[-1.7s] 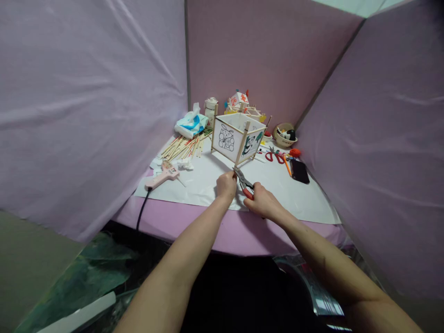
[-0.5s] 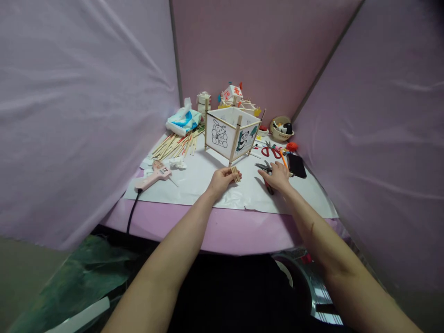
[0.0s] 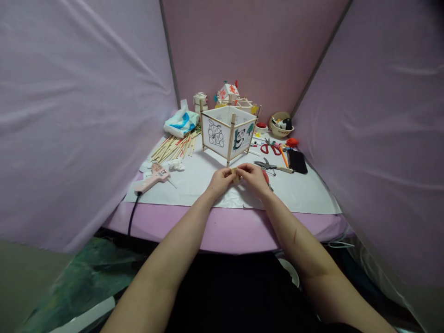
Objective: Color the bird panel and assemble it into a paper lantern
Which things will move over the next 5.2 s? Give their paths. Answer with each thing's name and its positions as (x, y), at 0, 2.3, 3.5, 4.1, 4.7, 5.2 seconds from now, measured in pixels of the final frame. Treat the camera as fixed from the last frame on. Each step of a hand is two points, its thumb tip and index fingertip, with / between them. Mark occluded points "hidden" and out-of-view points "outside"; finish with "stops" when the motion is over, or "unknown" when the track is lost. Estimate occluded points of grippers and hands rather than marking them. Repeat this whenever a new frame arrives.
bunch of short bamboo sticks: (235, 175) (238, 193) hidden (246, 175) stops
left hand: (239, 175)/(239, 174) (243, 188)/(244, 183) unknown
right hand: (237, 170)/(236, 171) (262, 118)/(257, 122) (262, 175)/(262, 173) (253, 167)/(249, 161) unknown

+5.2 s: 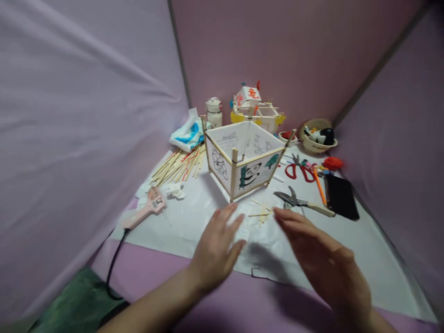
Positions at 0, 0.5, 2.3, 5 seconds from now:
left hand: (242, 239)/(247, 217) (141, 226)/(134, 212) unknown
right hand: (322, 251)/(282, 227) (278, 244)/(270, 238) (296, 211)/(291, 214) (291, 213)/(286, 215)

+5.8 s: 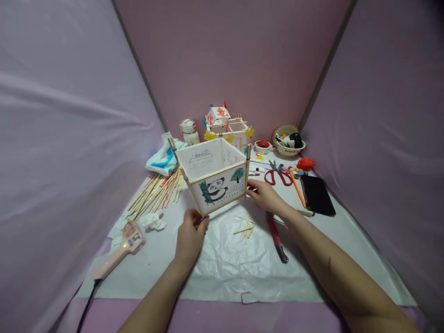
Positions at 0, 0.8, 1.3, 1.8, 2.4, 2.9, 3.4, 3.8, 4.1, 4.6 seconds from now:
paper lantern with panda panel: (215, 176) (211, 176) (205, 179) (202, 182) (203, 182) (213, 184) (216, 184) stops
small red paper decoration: hidden hidden hidden hidden (258, 146) (283, 162) (239, 247) (233, 254) (233, 254) (226, 248)
left hand: (208, 217)/(200, 217) (199, 218)/(192, 213) (198, 217)/(191, 214) (196, 219)/(190, 216) (196, 219)/(191, 217) (198, 224)/(194, 217) (226, 255)/(226, 248) (229, 257)/(232, 260) (230, 258)/(233, 260) (223, 253)/(227, 252)
right hand: (246, 191)/(240, 189) (240, 199)/(238, 194) (258, 182)/(252, 175) (265, 153)/(261, 152) (258, 149)/(257, 149) (283, 158)/(284, 158) (246, 246)/(239, 250) (237, 256)/(235, 253) (237, 256)/(235, 258) (231, 250)/(227, 254)

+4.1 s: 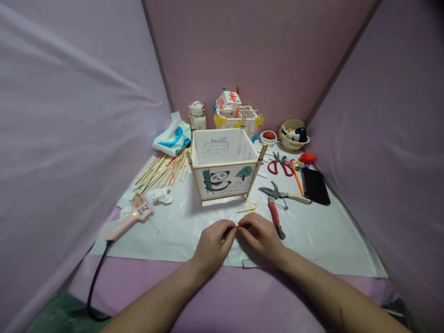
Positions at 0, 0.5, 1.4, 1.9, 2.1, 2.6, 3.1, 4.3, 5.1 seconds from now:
pink hot glue gun: (134, 214) (134, 214) (134, 214) (134, 214) (134, 214) (134, 214) (134, 214) (99, 215) (182, 222)
small red paper decoration: (237, 227) (231, 221) (229, 223) stops
left hand: (234, 229)/(236, 232) (228, 224)/(232, 224) (231, 224)/(228, 222) (232, 224)/(227, 221) (232, 225)/(228, 220) (232, 226)/(229, 219) (222, 224)/(222, 213) (98, 238)/(103, 229) (182, 244)/(193, 235)
right hand: (240, 228)/(239, 229) (236, 223)/(232, 225) (232, 226)/(227, 225) (231, 226)/(228, 226) (232, 226)/(228, 227) (232, 227)/(230, 228) (232, 228)/(231, 229) (233, 227)/(232, 229) (236, 228)/(230, 227)

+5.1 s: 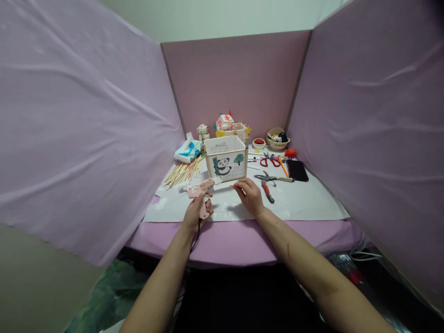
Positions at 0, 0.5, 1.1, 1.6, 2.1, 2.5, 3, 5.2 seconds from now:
pink hot glue gun: (202, 191) (204, 195) (211, 198) (207, 195) (200, 195) (207, 196) (206, 197) (206, 205)
small red paper decoration: (232, 187) (231, 189) (227, 192) (232, 188) (242, 187) (230, 190) (237, 195) (235, 200)
left hand: (204, 193)/(210, 196) (204, 197)/(210, 200) (216, 202)/(217, 206) (212, 199)/(214, 204) (207, 196)/(209, 201) (212, 199)/(214, 205) (210, 204)/(207, 205) (172, 188)/(168, 185)
right hand: (235, 188)/(232, 190) (235, 189)/(232, 192) (229, 193)/(230, 194) (233, 188)/(234, 191) (245, 188)/(242, 190) (232, 188)/(230, 191) (236, 193)/(237, 197) (237, 198)/(236, 201)

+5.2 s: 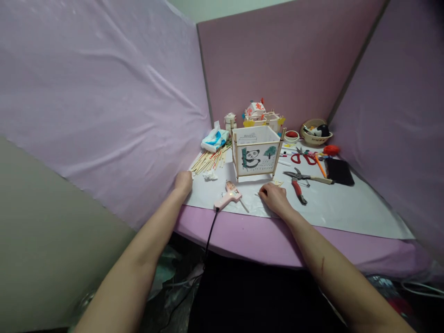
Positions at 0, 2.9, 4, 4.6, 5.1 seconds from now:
small red paper decoration: (260, 193) (287, 188) (274, 187) (263, 184) (256, 184)
left hand: (198, 174)/(194, 170) (340, 268)/(348, 270) (261, 209)/(266, 210) (257, 188)/(260, 188) (253, 184)/(254, 186)
right hand: (263, 191)/(261, 195) (355, 308)/outside (277, 186)/(274, 187) (262, 187)/(259, 185) (259, 186)/(259, 187)

